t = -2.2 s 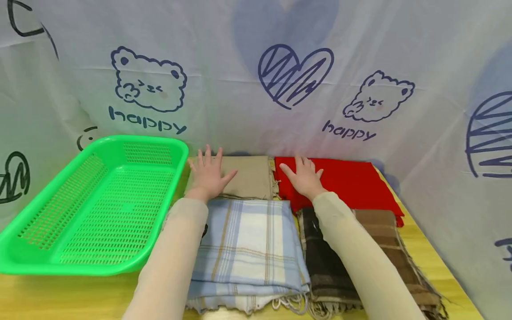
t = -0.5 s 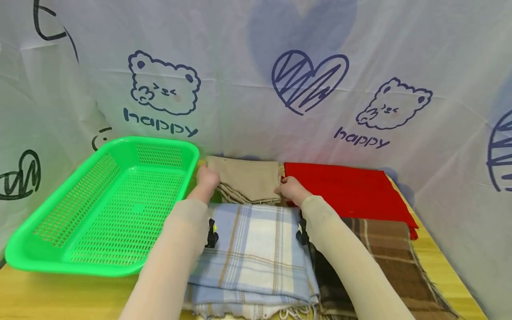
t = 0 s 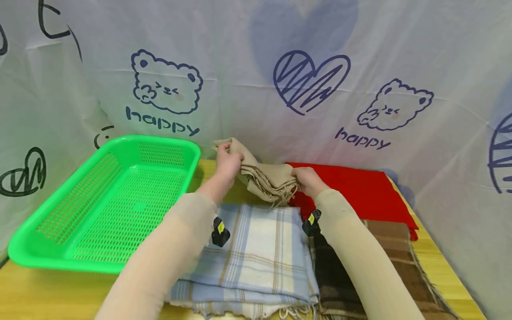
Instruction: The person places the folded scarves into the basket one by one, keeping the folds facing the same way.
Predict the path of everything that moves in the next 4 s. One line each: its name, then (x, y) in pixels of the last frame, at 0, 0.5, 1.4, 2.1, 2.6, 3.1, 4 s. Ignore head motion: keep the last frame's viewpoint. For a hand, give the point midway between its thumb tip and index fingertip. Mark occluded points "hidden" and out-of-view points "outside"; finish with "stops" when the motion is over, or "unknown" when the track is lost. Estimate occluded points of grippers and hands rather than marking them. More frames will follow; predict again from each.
beige folded scarf: (258, 173) (264, 200) (267, 202) (261, 209) (257, 216) (258, 214) (238, 187)
left hand: (236, 154) (247, 204) (232, 192) (233, 212) (230, 197) (236, 199) (213, 170)
right hand: (288, 175) (303, 183) (290, 203) (283, 192) (284, 199) (279, 197) (263, 170)

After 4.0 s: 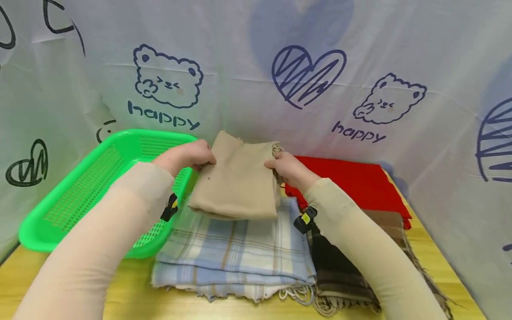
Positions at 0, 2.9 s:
beige folded scarf: (238, 178) (129, 206)
left hand: (213, 162) (148, 164)
right hand: (262, 162) (191, 159)

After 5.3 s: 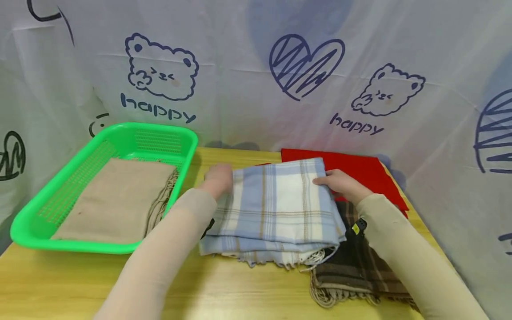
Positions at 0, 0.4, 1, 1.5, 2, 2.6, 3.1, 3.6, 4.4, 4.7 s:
blue and white plaid scarf: (276, 208) (274, 212) (274, 216) (274, 221) (268, 221) (264, 226) (261, 229) (256, 211) (257, 201) (252, 185)
left hand: (227, 179) (220, 182) (219, 217) (229, 193) (220, 210) (232, 195) (229, 197) (220, 191) (226, 182) (221, 165)
right hand: (309, 183) (315, 202) (310, 180) (319, 193) (308, 173) (313, 193) (295, 195) (293, 184) (280, 180) (277, 165)

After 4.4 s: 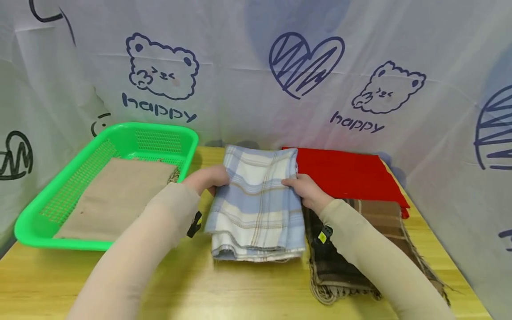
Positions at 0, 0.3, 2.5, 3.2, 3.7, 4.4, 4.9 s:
blue and white plaid scarf: (258, 199) (252, 183) (95, 158) (123, 176) (132, 178) stops
left hand: (227, 181) (222, 163) unknown
right hand: (280, 178) (278, 163) (147, 152) (163, 159) (142, 210) (142, 206) (128, 220)

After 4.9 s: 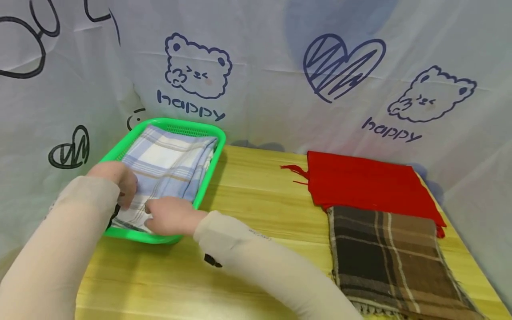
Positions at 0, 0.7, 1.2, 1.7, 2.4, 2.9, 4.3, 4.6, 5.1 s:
brown plaid scarf: (390, 260) (390, 260) (390, 260) (395, 262) (380, 265) (336, 212) (328, 223) (328, 223) (321, 224)
left hand: (132, 199) (233, 158) (301, 205) (332, 222) (324, 220) (287, 182) (290, 198) (282, 196) (273, 225)
right hand: (156, 214) (284, 167) (386, 203) (410, 230) (414, 238) (365, 199) (371, 212) (363, 223) (349, 192)

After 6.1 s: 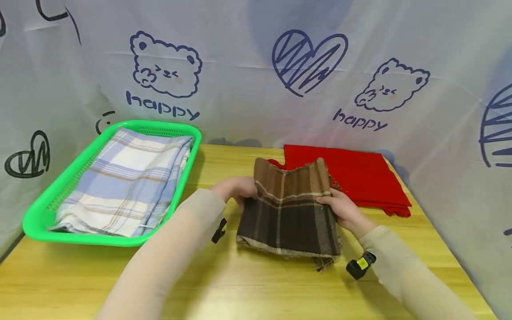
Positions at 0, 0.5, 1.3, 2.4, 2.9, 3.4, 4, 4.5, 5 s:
brown plaid scarf: (290, 209) (282, 185) (251, 148) (100, 135) (109, 161) (134, 171) (137, 170) (138, 174) (146, 178)
left hand: (257, 195) (248, 173) (216, 138) unknown
right hand: (313, 190) (307, 169) (279, 134) (158, 120) (157, 146) (163, 172) (154, 207) (149, 182) (165, 191)

